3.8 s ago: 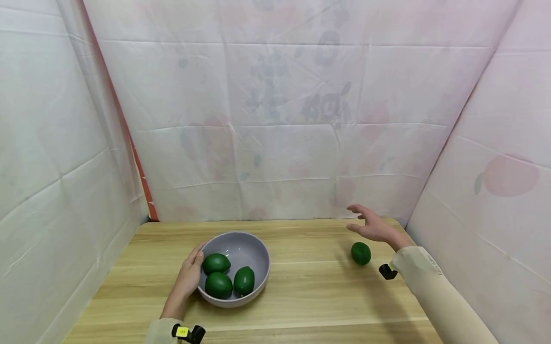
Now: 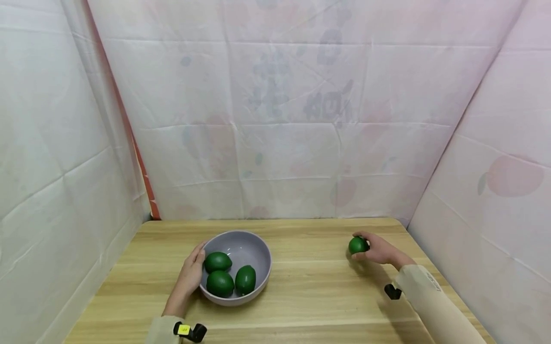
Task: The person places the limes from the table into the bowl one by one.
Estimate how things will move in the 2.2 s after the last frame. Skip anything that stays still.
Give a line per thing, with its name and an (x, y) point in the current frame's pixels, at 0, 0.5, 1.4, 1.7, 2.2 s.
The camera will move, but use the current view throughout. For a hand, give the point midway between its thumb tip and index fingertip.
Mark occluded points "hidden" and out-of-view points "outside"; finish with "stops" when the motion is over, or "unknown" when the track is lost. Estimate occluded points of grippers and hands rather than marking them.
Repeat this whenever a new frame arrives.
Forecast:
green lime: (358, 247) (346, 235) (303, 217) (292, 219) (279, 225)
right hand: (364, 248) (351, 238) (307, 220) (294, 222) (281, 230)

